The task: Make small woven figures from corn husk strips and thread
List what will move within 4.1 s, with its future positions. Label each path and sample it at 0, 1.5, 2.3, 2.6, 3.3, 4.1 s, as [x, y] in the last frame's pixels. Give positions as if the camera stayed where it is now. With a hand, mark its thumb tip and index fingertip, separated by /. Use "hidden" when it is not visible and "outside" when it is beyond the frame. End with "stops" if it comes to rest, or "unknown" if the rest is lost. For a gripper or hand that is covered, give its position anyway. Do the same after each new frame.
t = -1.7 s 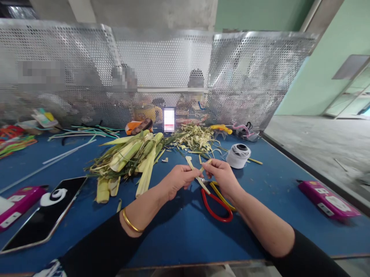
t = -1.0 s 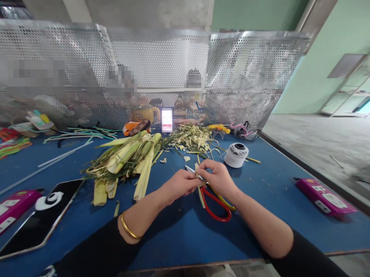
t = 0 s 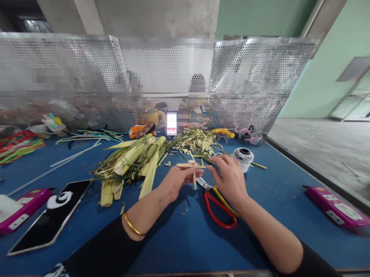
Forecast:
crossed corn husk strip figure: [194, 167] [199, 175] [200, 171] stops
left hand: [201, 167]/[200, 167] [203, 169]/[204, 178] [200, 162]/[204, 173] [201, 168]/[203, 172] [198, 168]/[202, 166] [198, 166]/[203, 170]
right hand: [208, 166]/[206, 169] [206, 163]/[206, 171] [210, 165]/[205, 169] [210, 163]/[208, 162] [201, 174]/[199, 178] [206, 169]/[201, 171]

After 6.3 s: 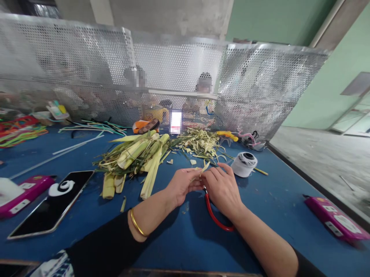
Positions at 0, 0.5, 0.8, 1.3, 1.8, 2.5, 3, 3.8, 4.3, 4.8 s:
left hand: [206, 171]/[205, 174] [204, 174]/[206, 170] [204, 176]/[208, 170] [203, 173]/[206, 170] [200, 171]/[200, 169] [208, 178]/[209, 180] [207, 174]/[205, 176] [204, 177]/[205, 175] [204, 176]/[206, 176] [201, 179]/[206, 180]
right hand: [205, 177]/[202, 180] [194, 186]/[190, 187] [195, 184]/[190, 184] [206, 174]/[205, 178] [202, 176]/[204, 172] [210, 170]/[208, 174] [208, 170]/[208, 165] [206, 173]/[205, 176] [206, 178]/[208, 172] [204, 178]/[205, 176]

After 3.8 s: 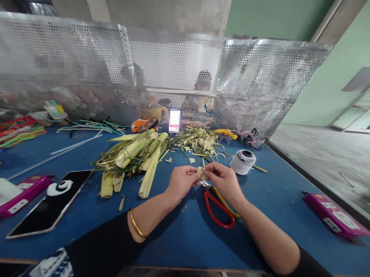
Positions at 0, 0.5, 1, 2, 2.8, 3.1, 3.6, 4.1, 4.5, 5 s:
crossed corn husk strip figure: [201, 173] [202, 175] [203, 176] [207, 183] [195, 165] [197, 165] [198, 165] [196, 165] [198, 166] [203, 175]
left hand: [202, 175]/[204, 173] [202, 174]/[204, 174] [200, 177]/[204, 178] [209, 186]/[213, 189] [199, 164]/[199, 166] [198, 161]/[198, 164] [201, 162]/[200, 165] [202, 163]/[199, 164] [204, 168]/[201, 165] [208, 174]/[207, 173]
right hand: [205, 171]/[204, 174] [204, 176]/[206, 170] [202, 176]/[203, 174] [208, 167]/[208, 172] [209, 168]/[208, 176] [193, 173]/[193, 175] [196, 172]/[198, 178] [195, 174]/[195, 183] [197, 176]/[199, 187] [206, 165]/[205, 169]

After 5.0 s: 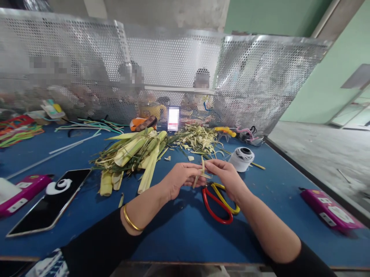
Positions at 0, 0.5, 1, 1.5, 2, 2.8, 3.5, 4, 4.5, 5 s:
crossed corn husk strip figure: [202, 172] [203, 175] [197, 173] [198, 170] [200, 173] [195, 162] [196, 162] [196, 163] [200, 170] [202, 182]
left hand: [206, 171]/[206, 170] [209, 175]/[208, 178] [207, 169]/[201, 173] [206, 167]/[201, 171] [205, 166]/[204, 173] [203, 164]/[202, 162] [201, 166]/[200, 161] [201, 166]/[200, 167] [203, 172]/[203, 174] [209, 180]/[202, 191]
right hand: [205, 163]/[203, 167] [205, 163]/[207, 170] [200, 173]/[205, 181] [204, 167]/[208, 175] [203, 166]/[205, 170] [209, 163]/[208, 172] [196, 172]/[198, 182] [202, 168]/[204, 178] [209, 163]/[206, 167] [202, 170]/[205, 175]

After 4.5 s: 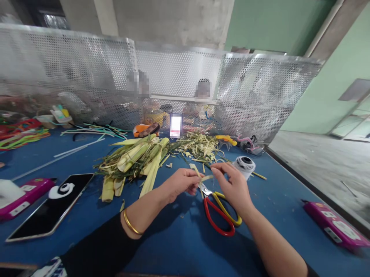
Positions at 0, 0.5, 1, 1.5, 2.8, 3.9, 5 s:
crossed corn husk strip figure: [201, 178] [204, 191] [203, 183] [203, 181] [191, 176] [187, 189] [186, 184]
left hand: [205, 180]/[205, 182] [211, 189]/[204, 199] [207, 174]/[208, 183] [209, 179]/[206, 184] [197, 172]/[196, 172] [195, 185]/[190, 196] [192, 179]/[190, 187]
right hand: [210, 171]/[208, 175] [204, 178]/[207, 183] [213, 165]/[210, 173] [212, 169]/[211, 173] [199, 177]/[199, 186] [195, 183]/[198, 193] [252, 145]/[249, 147]

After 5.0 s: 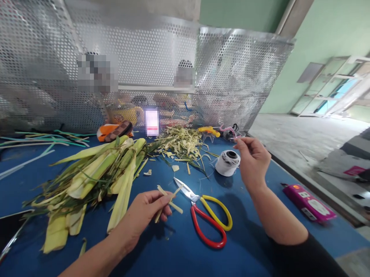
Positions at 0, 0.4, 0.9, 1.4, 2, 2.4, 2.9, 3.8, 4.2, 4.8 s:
crossed corn husk strip figure: [168, 200] [170, 197] [168, 195] [171, 211] stops
narrow green husk piece: [245, 166] [245, 166] [242, 141] [203, 171] [175, 180] [177, 181] [175, 183] [247, 156] [241, 185] [241, 185]
long pale corn husk: [123, 196] [123, 196] [123, 196] [123, 196] [123, 196] [123, 196] [123, 196] [123, 196] [122, 200] [159, 174]
left hand: [175, 194]/[175, 201] [174, 196]/[174, 195] [171, 198]/[174, 196] [171, 184]/[168, 178] [184, 179]/[180, 182] [186, 181]/[183, 182] [181, 175]/[177, 177] [138, 166]/[142, 167] [130, 205]/[113, 214] [161, 179]/[159, 185]
right hand: [239, 142]/[235, 144] [242, 157]/[242, 159] [248, 151]/[244, 151] [202, 170]/[203, 167] [180, 188]/[188, 188] [178, 192]/[187, 194] [181, 190]/[190, 192] [250, 156]/[252, 163] [250, 148]/[248, 150] [156, 174]/[165, 180]

